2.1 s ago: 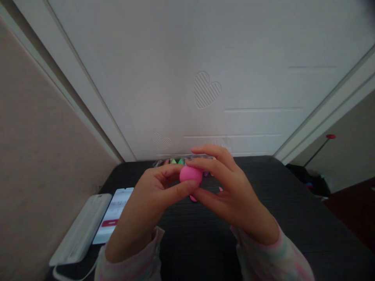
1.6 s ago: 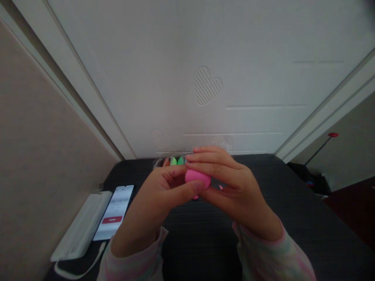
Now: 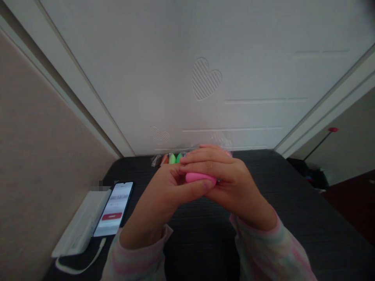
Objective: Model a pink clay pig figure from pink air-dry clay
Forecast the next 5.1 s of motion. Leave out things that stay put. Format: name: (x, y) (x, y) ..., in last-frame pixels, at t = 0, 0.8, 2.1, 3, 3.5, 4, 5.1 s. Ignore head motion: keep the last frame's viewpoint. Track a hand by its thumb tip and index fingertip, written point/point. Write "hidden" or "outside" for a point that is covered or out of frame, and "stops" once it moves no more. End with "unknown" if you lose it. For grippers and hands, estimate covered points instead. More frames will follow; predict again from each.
pink clay lump (pig body): (201, 178) (200, 178) (196, 169) (194, 159) (201, 157) (195, 158) (199, 208)
left hand: (213, 184)/(217, 180) (217, 184)/(217, 179) (195, 176)/(195, 164) (195, 163)/(196, 153) (199, 160)/(203, 153) (195, 159)/(198, 158) (128, 147)/(138, 144)
right hand: (190, 182)/(181, 177) (191, 178)/(179, 176) (199, 179)/(195, 166) (194, 161)/(192, 158) (201, 156)/(200, 154) (198, 159)/(197, 159) (198, 208)/(196, 201)

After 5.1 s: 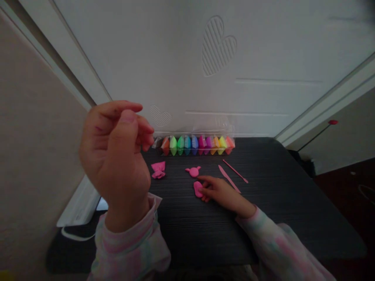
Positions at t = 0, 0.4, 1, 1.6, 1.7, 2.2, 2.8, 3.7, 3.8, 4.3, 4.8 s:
left hand: (130, 115)/(142, 110) (132, 114)/(149, 114) (198, 193)/(196, 182) (197, 200)/(197, 185) (198, 200)/(197, 185) (198, 200)/(198, 187) (198, 200)/(198, 185) (198, 197)/(198, 185) (198, 198)/(198, 185) (197, 198)/(198, 186) (196, 198)/(196, 189)
right hand: (197, 189)/(195, 183) (202, 194)/(199, 184) (204, 198)/(199, 182) (203, 199)/(200, 186) (202, 199)/(200, 187) (202, 199)/(198, 184) (202, 200)/(199, 185) (202, 199)/(199, 185) (202, 200)/(199, 184) (202, 197)/(199, 186) (207, 196)/(199, 182)

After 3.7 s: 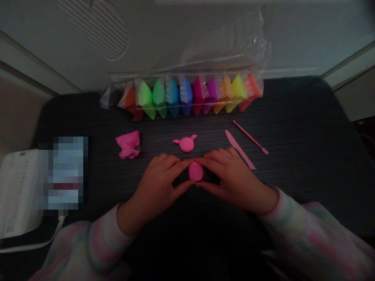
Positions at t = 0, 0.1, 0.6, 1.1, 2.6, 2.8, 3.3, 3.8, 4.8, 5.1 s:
pink clay lump (pig body): (196, 172) (196, 171) (196, 171) (197, 170) (191, 159) (190, 158) (191, 161) (192, 166) (190, 171) (191, 170)
pink clay pig head with ears: (186, 144) (186, 144) (186, 144) (186, 144) (186, 144) (186, 144) (186, 144) (186, 145) (187, 151) (189, 153)
left hand: (193, 181)/(192, 162) (193, 181)/(192, 162) (192, 180)/(193, 163) (190, 182)/(189, 169) (186, 166)/(182, 158) (187, 166)/(183, 158) (176, 157)/(177, 145) (190, 155)/(191, 133) (189, 159)/(190, 135) (187, 157)/(191, 137)
right hand: (198, 183)/(194, 163) (199, 184)/(194, 161) (199, 181)/(194, 164) (205, 179)/(194, 161) (197, 166)/(197, 156) (196, 166)/(197, 157) (196, 170)/(197, 160) (199, 174)/(199, 165) (193, 178)/(196, 167) (196, 177)/(196, 165)

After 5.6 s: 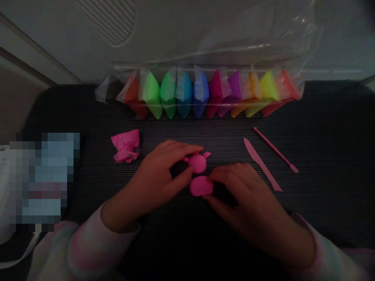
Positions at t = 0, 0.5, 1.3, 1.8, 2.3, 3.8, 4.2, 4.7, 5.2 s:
pink clay lump (pig body): (201, 186) (202, 184) (202, 183) (202, 184) (201, 184) (203, 182) (209, 172) (212, 186) (213, 192)
pink clay pig head with ears: (198, 163) (199, 165) (197, 163) (199, 164) (199, 165) (195, 165) (185, 166) (188, 179) (189, 180)
left hand: (192, 167)/(203, 151) (193, 169)/(203, 156) (185, 194)/(181, 194) (194, 168)/(199, 156) (194, 168)/(200, 156) (195, 172)/(197, 158) (192, 175)/(187, 146) (206, 191)/(205, 186) (207, 194)/(202, 189)
right hand: (207, 196)/(207, 184) (208, 193)/(206, 180) (213, 197)/(215, 186) (205, 194)/(208, 181) (203, 197)/(208, 181) (206, 192)/(207, 174) (213, 207)/(221, 157) (204, 207)/(208, 170) (204, 208)/(205, 178)

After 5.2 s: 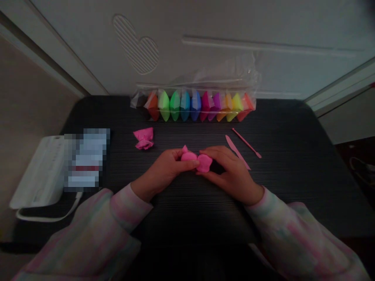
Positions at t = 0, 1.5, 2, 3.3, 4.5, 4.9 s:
pink clay lump (pig body): (204, 163) (201, 165) (200, 156) (203, 153) (203, 161) (204, 161)
pink clay pig head with ears: (189, 158) (186, 158) (184, 156) (186, 150) (193, 152) (194, 152)
left hand: (200, 163)/(197, 165) (204, 167)/(197, 149) (202, 162)/(196, 155) (198, 158)/(191, 142) (197, 154)/(195, 150) (196, 153)/(195, 147)
right hand: (198, 175)/(199, 155) (197, 174)/(195, 157) (203, 163)/(200, 157) (199, 163)/(201, 160) (197, 165)/(196, 163) (197, 163)/(198, 162)

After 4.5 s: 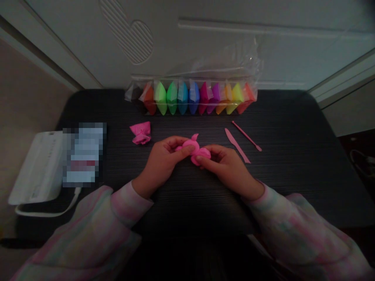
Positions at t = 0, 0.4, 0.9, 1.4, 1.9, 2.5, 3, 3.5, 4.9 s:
pink clay lump (pig body): (202, 155) (202, 155) (201, 155) (195, 159) (195, 159) (194, 159) (199, 152) (201, 152) (198, 154)
pink clay pig head with ears: (191, 146) (192, 146) (196, 142) (192, 147) (193, 147) (193, 147) (199, 140) (200, 139) hidden
opened packet of pink clay: (141, 133) (141, 133) (141, 133) (141, 133) (141, 133) (141, 133) (146, 129) (166, 130) (181, 137)
left hand: (195, 148)/(193, 144) (194, 146)/(193, 141) (193, 149)/(192, 137) (190, 150)/(187, 131) (189, 168)/(193, 165) (188, 171)/(191, 167) (148, 136)/(150, 131) (165, 136)/(162, 134) (182, 150)/(180, 148)
right hand: (195, 159)/(194, 158) (195, 158)/(196, 156) (197, 157)/(198, 150) (211, 145)/(210, 139) (200, 169)/(197, 162) (201, 168)/(199, 165) (205, 159)/(201, 155) (197, 157)/(196, 147) (188, 153)/(181, 145)

